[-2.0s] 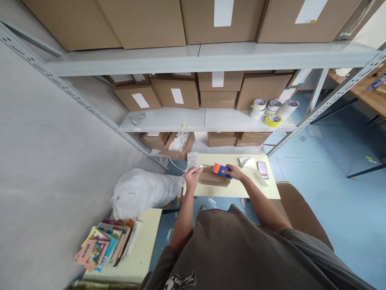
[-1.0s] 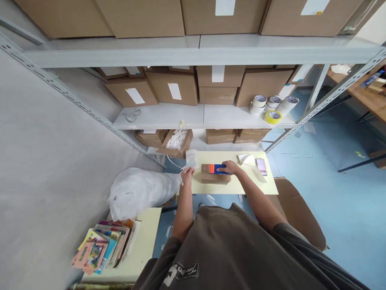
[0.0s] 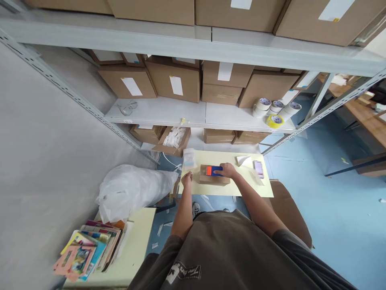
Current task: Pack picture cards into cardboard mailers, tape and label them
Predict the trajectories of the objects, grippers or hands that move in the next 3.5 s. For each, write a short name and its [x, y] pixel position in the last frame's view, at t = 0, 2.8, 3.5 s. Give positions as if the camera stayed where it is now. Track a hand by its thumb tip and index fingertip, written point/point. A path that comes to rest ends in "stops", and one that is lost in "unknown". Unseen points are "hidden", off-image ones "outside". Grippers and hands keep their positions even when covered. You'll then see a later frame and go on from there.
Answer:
blue and orange tape dispenser: [215, 171] [217, 172] [253, 176]
right hand: [213, 171]/[220, 170] [214, 173]/[221, 171] [251, 177]/[257, 176]

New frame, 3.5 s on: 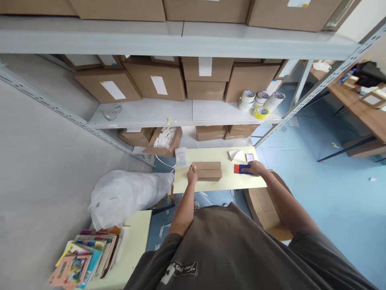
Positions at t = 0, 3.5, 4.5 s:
blue and orange tape dispenser: [243, 169] [235, 177] [235, 177]
left hand: [195, 165]/[194, 164] [198, 164]/[194, 162] [207, 178]/[199, 159]

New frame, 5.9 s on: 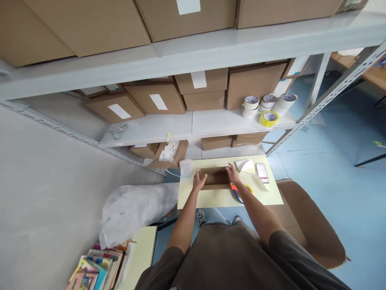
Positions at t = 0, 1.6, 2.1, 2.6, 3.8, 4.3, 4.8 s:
small brown cardboard mailer box: [215, 178] [210, 175] [207, 175] [207, 175] [207, 175] [212, 178] [215, 175]
picture cards in white wrapping: [186, 168] [186, 168] [185, 170] [184, 170] [217, 170] [214, 179] [214, 179]
left hand: [207, 176]/[198, 171] [198, 168]/[197, 168] [180, 174]/[179, 171] [180, 178]/[181, 175] [214, 172]/[211, 171] [195, 179]/[194, 177] [210, 185]/[206, 178]
right hand: [227, 168]/[227, 166] [223, 163]/[226, 159] [190, 169]/[192, 162] [185, 178]/[188, 173] [222, 168]/[220, 163] [220, 168]/[218, 160] [236, 177]/[241, 172]

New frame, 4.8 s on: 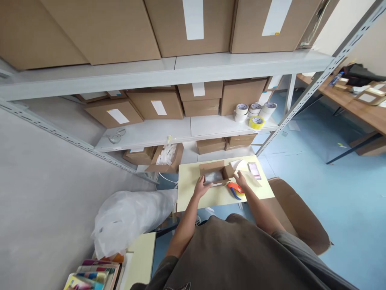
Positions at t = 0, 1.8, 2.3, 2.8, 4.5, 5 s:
blue and orange tape dispenser: [235, 189] [235, 189] [235, 189] [238, 187] [220, 176] [222, 176]
left hand: [210, 183]/[205, 177] [206, 185]/[203, 175] [207, 185]/[204, 175] [209, 186]/[205, 176] [210, 172]/[211, 174] [213, 170]/[213, 174]

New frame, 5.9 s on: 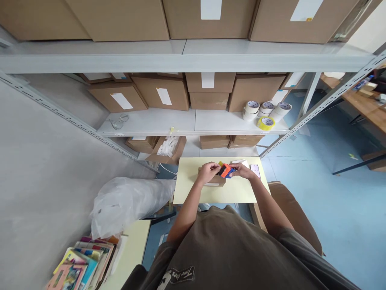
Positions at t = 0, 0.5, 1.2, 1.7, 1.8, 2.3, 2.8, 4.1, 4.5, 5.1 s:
blue and orange tape dispenser: [227, 171] [224, 169] [225, 172] [221, 168] [219, 169] [216, 170] hidden [212, 171] stops
left hand: [222, 167]/[221, 168] [216, 166]/[217, 167] [204, 168]/[206, 170] [188, 165]/[189, 166] [188, 166]/[189, 168] [187, 168]/[188, 170] [187, 167]/[188, 168] [189, 169]/[187, 172] unknown
right hand: [229, 176]/[224, 171] [226, 174]/[223, 170] [227, 176]/[226, 175] [220, 167]/[227, 170] [217, 167]/[225, 170] [215, 169]/[222, 172] unknown

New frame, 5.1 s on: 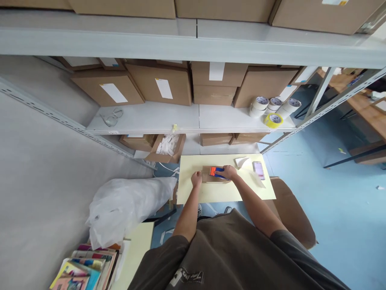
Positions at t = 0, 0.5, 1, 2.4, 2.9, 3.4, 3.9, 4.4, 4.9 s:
small brown cardboard mailer box: [215, 175] [221, 176] hidden [223, 174] [207, 172] [219, 178] [228, 179] [223, 176] [210, 176]
blue and orange tape dispenser: [218, 172] [227, 173] [253, 173] [255, 178] [221, 171] [220, 175] [247, 179] [256, 181] [219, 174]
right hand: [214, 173]/[222, 173] [227, 174]/[233, 174] [252, 174]/[258, 174] [252, 176]/[260, 179] [221, 171]/[227, 173] [219, 176]/[225, 174] [247, 179]/[252, 180] [254, 181]/[260, 183] [219, 175]/[226, 174]

